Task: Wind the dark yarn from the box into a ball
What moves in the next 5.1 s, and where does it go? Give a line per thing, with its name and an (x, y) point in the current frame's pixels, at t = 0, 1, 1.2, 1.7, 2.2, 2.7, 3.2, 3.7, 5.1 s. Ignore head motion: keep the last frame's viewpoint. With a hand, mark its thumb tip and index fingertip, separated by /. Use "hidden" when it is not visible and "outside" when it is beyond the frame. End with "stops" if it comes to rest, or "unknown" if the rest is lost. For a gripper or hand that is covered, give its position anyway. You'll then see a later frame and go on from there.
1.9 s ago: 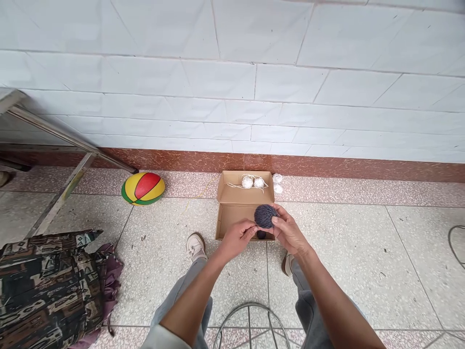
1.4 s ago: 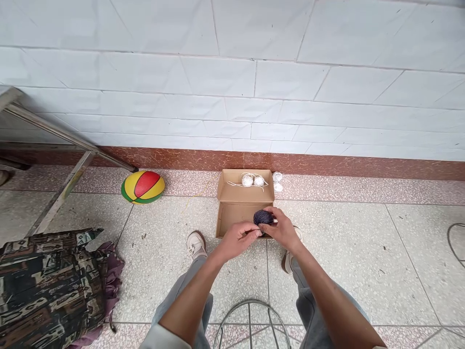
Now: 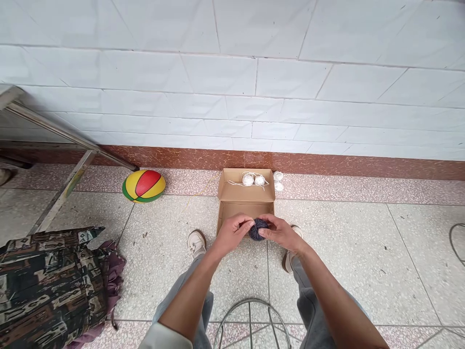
large dark yarn ball: (258, 230) (266, 217) (268, 211) (255, 234) (269, 210) (256, 231) (270, 209) (254, 236) (259, 231)
left hand: (253, 222)/(254, 229) (254, 224)/(256, 232) (262, 231)/(262, 241) (249, 218)/(249, 225) (265, 233)/(263, 243) (248, 217)/(249, 224) (264, 233)/(264, 242) (248, 218)/(249, 224) (251, 219)/(254, 223)
right hand: (258, 232)/(255, 221) (268, 221)/(269, 207) (269, 214)/(270, 201) (258, 235)/(251, 225) (268, 214)/(273, 199) (261, 234)/(255, 221) (271, 211)/(272, 200) (258, 237)/(253, 224) (266, 234)/(261, 220)

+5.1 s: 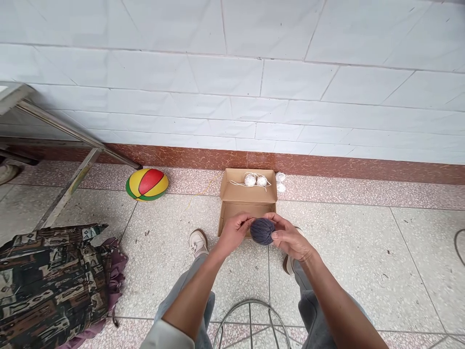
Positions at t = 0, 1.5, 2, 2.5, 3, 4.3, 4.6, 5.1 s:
large dark yarn ball: (262, 231) (265, 233) (269, 213) (264, 229) (271, 214) (266, 221) (259, 238) (271, 213)
left hand: (254, 219)/(257, 224) (256, 221)/(258, 227) (265, 234)/(263, 244) (254, 219)/(254, 227) (264, 231)/(262, 241) (261, 232)/(263, 238) (254, 220)/(255, 225) (265, 235)/(264, 244)
right hand: (270, 235)/(265, 220) (272, 237)/(263, 215) (267, 220)/(272, 205) (272, 233)/(266, 217) (269, 220)/(272, 205) (265, 226)/(261, 213) (265, 241)/(259, 229) (273, 216)/(279, 209)

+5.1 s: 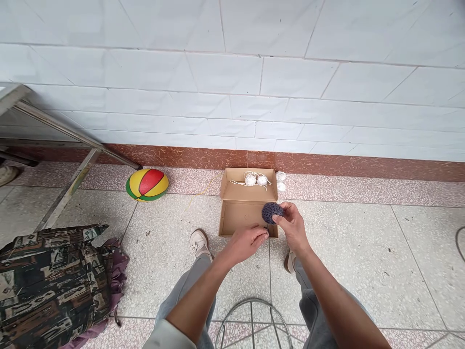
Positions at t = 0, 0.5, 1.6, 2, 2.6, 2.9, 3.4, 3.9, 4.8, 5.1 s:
large dark yarn ball: (272, 212) (262, 234) (265, 229) (271, 221) (267, 221) (261, 242) (271, 214) (260, 237) (261, 239) (273, 217)
left hand: (266, 235)/(265, 243) (256, 223)/(258, 229) (260, 229)/(258, 237) (257, 222)/(258, 228) (263, 232)/(262, 239) (256, 223)/(252, 229) (266, 235)/(267, 244) (253, 220)/(253, 226) (255, 221)/(254, 229) (261, 227)/(260, 235)
right hand: (274, 216)/(280, 209) (266, 239)/(259, 227) (265, 236)/(262, 223) (277, 226)/(273, 207) (267, 229)/(266, 213) (270, 248)/(262, 230) (270, 220)/(274, 206) (267, 243)/(259, 222) (266, 248)/(258, 229) (278, 220)/(277, 207)

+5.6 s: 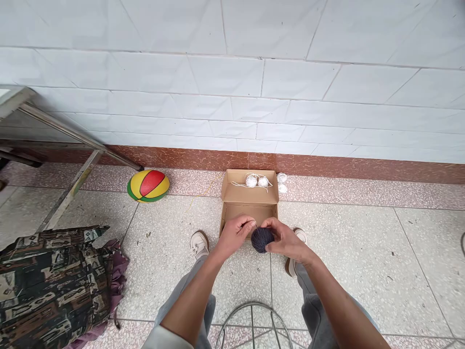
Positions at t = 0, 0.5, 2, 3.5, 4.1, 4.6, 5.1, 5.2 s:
large dark yarn ball: (262, 239) (271, 216) (264, 234) (268, 226) (263, 242) (275, 213) (262, 241) (262, 244)
left hand: (255, 222)/(255, 230) (267, 235)/(261, 247) (258, 228)/(258, 236) (257, 224)/(257, 231) (257, 227)/(256, 234) (266, 234)/(262, 245) (256, 224)/(255, 232) (256, 223)/(255, 230)
right hand: (267, 248)/(262, 231) (271, 219)/(275, 209) (265, 242)/(263, 225) (275, 232)/(274, 217) (267, 251)/(259, 232) (276, 219)/(282, 208) (268, 250)/(260, 229) (269, 254)/(260, 229)

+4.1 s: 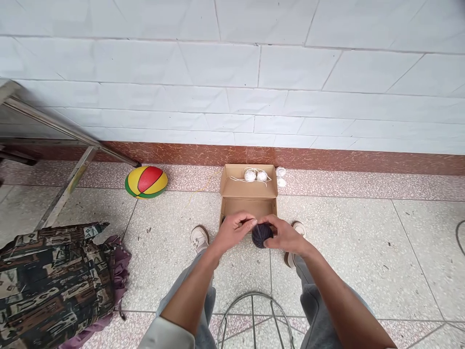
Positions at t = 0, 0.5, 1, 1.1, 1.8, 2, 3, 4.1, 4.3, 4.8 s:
large dark yarn ball: (262, 236) (274, 207) (261, 235) (260, 237) (269, 217) (258, 239) (266, 225) (275, 206) (266, 223) (268, 216)
left hand: (256, 221)/(254, 228) (264, 228)/(261, 239) (254, 218)/(254, 226) (254, 217)/(253, 224) (264, 233)/(261, 242) (251, 217)/(250, 225) (258, 226)/(258, 234) (270, 239)/(267, 246) (261, 228)/(259, 234) (257, 219)/(259, 225)
right hand: (266, 244)/(257, 226) (274, 213)/(280, 202) (267, 243)/(259, 223) (268, 247)/(258, 223) (268, 224)/(269, 209) (265, 248)/(260, 230) (266, 233)/(263, 218) (272, 214)/(280, 200) (266, 231)/(265, 215) (274, 221)/(272, 208)

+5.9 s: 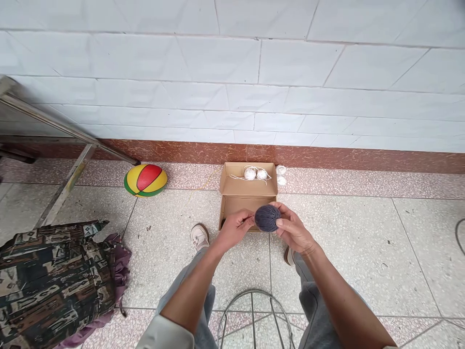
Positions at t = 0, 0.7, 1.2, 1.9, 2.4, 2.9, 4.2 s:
large dark yarn ball: (267, 218) (261, 231) (271, 209) (260, 233) (274, 205) (259, 237) (277, 214)
left hand: (256, 218)/(257, 223) (257, 224)/(258, 230) (261, 223)/(260, 232) (253, 215)/(252, 222) (266, 231)/(261, 241) (251, 214)/(251, 222) (254, 217)/(254, 225)
right hand: (274, 221)/(268, 208) (265, 241)/(258, 225) (273, 214)/(273, 198) (268, 241)/(259, 221) (273, 212)/(280, 200) (267, 247)/(260, 226) (286, 216)/(273, 203)

